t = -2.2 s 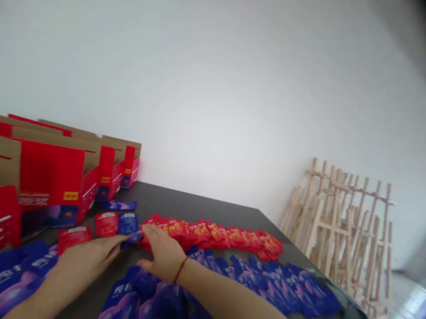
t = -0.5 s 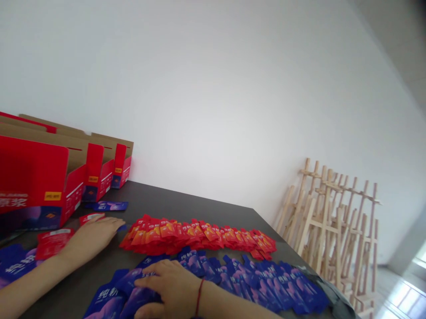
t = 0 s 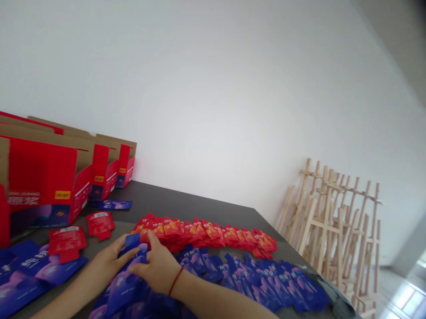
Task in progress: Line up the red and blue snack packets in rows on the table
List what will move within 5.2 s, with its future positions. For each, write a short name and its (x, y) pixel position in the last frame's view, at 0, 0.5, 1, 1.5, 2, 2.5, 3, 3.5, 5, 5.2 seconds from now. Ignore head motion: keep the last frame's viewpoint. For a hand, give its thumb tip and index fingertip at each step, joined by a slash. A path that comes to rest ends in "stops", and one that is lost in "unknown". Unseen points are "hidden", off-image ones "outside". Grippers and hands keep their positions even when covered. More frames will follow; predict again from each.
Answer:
blue snack packet: (127, 273) (124, 296) hidden hidden hidden hidden hidden hidden hidden hidden
blue snack packet: (57, 266) (57, 266) (57, 266) (57, 266) (57, 266) (57, 266) (57, 266) (57, 266) (56, 273) (82, 275)
blue snack packet: (15, 284) (15, 284) (15, 284) (15, 284) (15, 284) (15, 284) (15, 284) (15, 284) (8, 309) (6, 276)
left hand: (142, 246)/(142, 242) (135, 258)/(145, 247) (123, 255)/(130, 253) (122, 256)/(130, 256) (122, 257)/(131, 257) (143, 259)/(152, 251) (151, 262)/(156, 260) (150, 260)/(157, 259) (61, 255)/(53, 244) (60, 282)/(68, 265)
right hand: (127, 274)/(144, 233) (121, 308)/(125, 280) outside/(119, 315) (121, 309)/(116, 305) (149, 288)/(129, 299) outside/(130, 306) outside/(127, 295) (135, 317)/(135, 290) (69, 312)/(101, 274) (68, 298)/(88, 271)

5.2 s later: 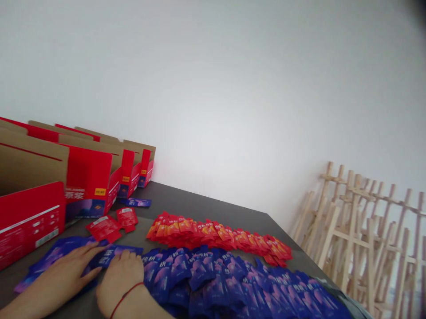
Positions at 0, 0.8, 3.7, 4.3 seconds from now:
blue snack packet: (67, 251) (65, 279) (139, 266) (152, 268)
blue snack packet: (50, 261) (80, 257) stops
left hand: (97, 263)/(102, 249) (83, 294)/(97, 271) unknown
right hand: (103, 276)/(117, 257) (135, 255)/(131, 257) (134, 276)/(147, 244) (165, 263)/(160, 265)

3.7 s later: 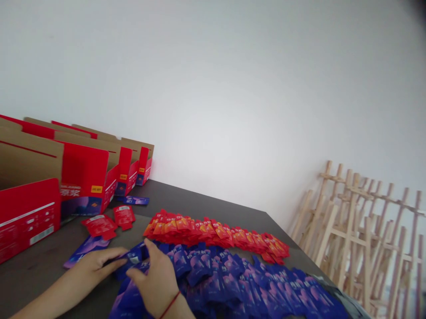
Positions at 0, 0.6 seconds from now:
blue snack packet: (135, 264) (149, 266)
right hand: (130, 274)/(143, 243) (161, 261)/(157, 263)

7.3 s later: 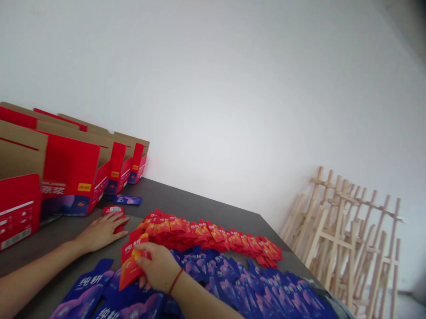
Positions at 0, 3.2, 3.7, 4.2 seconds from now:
blue snack packet: (83, 294) (100, 274) (95, 273) (95, 273)
red snack packet: hidden (140, 227) (144, 214) (123, 216)
left hand: (124, 232)/(126, 220) (89, 278)/(107, 271) (118, 226)/(129, 212) (116, 225)/(126, 221)
right hand: (135, 266)/(129, 250) (132, 237)/(143, 230) (142, 222)/(147, 221) (121, 226)/(124, 223)

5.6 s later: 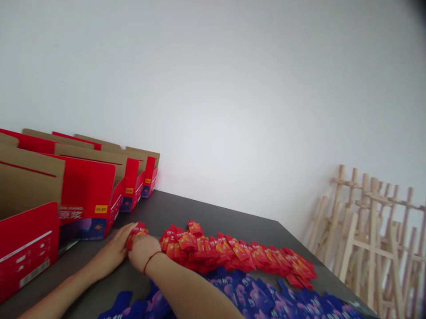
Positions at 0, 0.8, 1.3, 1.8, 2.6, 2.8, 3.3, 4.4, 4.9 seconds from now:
red snack packet: hidden (172, 244) (137, 235) (139, 239) (142, 236) (142, 236) hidden hidden hidden
red snack packet: hidden hidden hidden hidden (165, 244) (166, 243) (134, 237) (144, 243) hidden
red snack packet: hidden hidden hidden hidden hidden hidden hidden (163, 242) (152, 240)
left hand: (128, 244)/(137, 227) (136, 248)/(141, 232) (134, 250)/(136, 224) (138, 251)/(145, 235) (145, 247)/(150, 235) (142, 247)/(149, 237) (133, 248)/(136, 237) (138, 246)/(142, 241) (139, 248)/(142, 242)
right hand: (129, 250)/(134, 241) (175, 246)/(176, 245) (138, 243)/(143, 236) (137, 256)/(142, 243) (169, 249)/(175, 240) (169, 241)/(175, 235) (134, 246)/(137, 240) (159, 253)/(167, 249) unknown

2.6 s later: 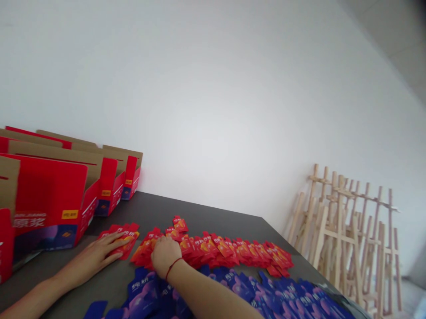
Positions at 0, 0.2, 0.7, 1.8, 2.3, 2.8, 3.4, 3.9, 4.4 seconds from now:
red snack packet: (148, 248) (149, 246) (112, 243) (124, 248) hidden hidden hidden hidden hidden
red snack packet: hidden hidden hidden (145, 246) (133, 245) (121, 243) (125, 249) (125, 249) hidden
red snack packet: hidden hidden hidden hidden hidden hidden hidden (144, 240) (120, 240)
left hand: (124, 253)/(131, 240) (122, 253)/(129, 242) (111, 255)/(115, 243) (117, 253)/(122, 247) (118, 254)/(122, 248) (115, 257)/(123, 236) (121, 253)/(125, 241) (119, 255)/(124, 241) (117, 255)/(119, 224)
right hand: (151, 253)/(158, 243) (151, 244)/(158, 238) (111, 253)/(116, 246) (140, 258)/(150, 253) unknown

